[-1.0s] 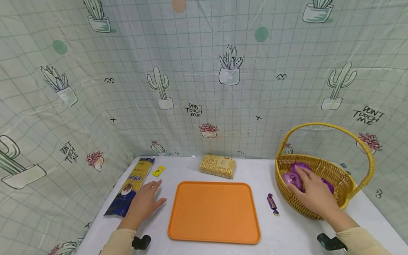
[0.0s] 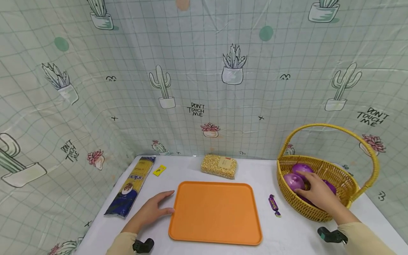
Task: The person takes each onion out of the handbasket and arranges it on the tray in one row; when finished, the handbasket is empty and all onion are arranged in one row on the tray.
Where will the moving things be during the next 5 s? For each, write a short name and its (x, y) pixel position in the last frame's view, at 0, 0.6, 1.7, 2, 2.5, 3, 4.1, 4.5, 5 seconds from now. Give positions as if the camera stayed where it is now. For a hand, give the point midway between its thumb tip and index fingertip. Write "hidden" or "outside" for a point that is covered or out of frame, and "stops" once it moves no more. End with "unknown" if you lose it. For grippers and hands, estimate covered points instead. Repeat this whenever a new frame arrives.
light purple onion: (294, 183) (294, 182) (294, 182) (295, 181) (297, 179) (293, 178) (262, 185) (249, 189) (232, 191)
right hand: (295, 181) (291, 181) (291, 180) (292, 179) (294, 177) (290, 177) (261, 184) (247, 187) (230, 190)

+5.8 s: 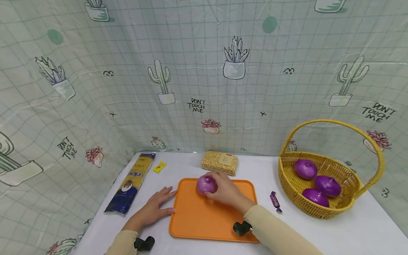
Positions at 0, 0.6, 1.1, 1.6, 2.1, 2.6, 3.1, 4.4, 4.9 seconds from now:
light purple onion: (207, 186) (193, 184) (188, 183) stops
right hand: (205, 184) (193, 183) (190, 182) (189, 181) (190, 181) (192, 182) (195, 182) (216, 187) (225, 187)

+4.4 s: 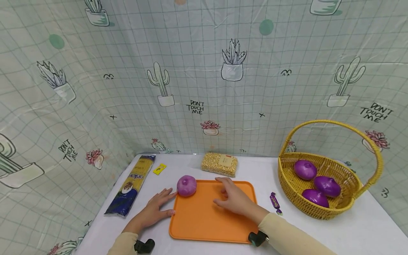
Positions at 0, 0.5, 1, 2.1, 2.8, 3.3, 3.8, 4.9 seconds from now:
dark purple onion: (315, 198) (315, 198) (315, 198) (315, 198) (315, 198) (315, 198) (314, 196) (306, 188)
right hand: (215, 188) (224, 189) (236, 187) (272, 179) (300, 179) (311, 184) (311, 190) (302, 183)

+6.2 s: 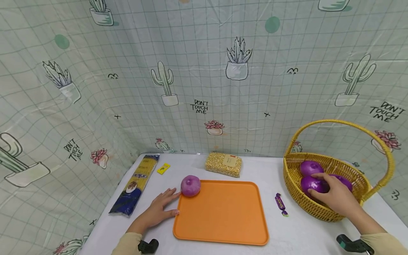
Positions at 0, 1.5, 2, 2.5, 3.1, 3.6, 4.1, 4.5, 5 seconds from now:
dark purple onion: (313, 186) (308, 183) (301, 184) (292, 185) (280, 188) (269, 192) (258, 193) (248, 192) (237, 191)
right hand: (310, 182) (304, 181) (298, 181) (288, 183) (277, 185) (265, 190) (254, 191) (245, 190) (234, 189)

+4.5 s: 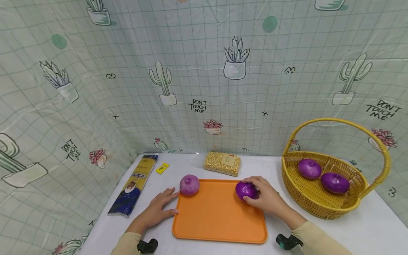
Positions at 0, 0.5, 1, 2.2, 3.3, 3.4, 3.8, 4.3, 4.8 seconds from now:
dark purple onion: (247, 191) (236, 190) (228, 189) (212, 185) stops
right hand: (244, 189) (233, 188) (226, 187) (210, 183) (207, 182) (208, 182) (210, 181) (214, 181) (219, 182)

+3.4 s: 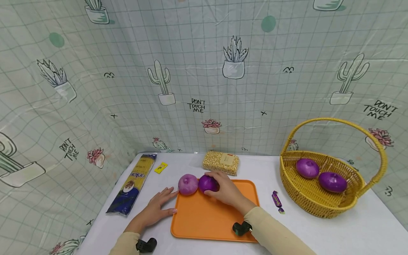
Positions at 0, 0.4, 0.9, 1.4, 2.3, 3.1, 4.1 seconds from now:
right hand: (206, 181) (209, 180) (212, 180) (218, 181) (229, 183) (240, 186) (255, 184)

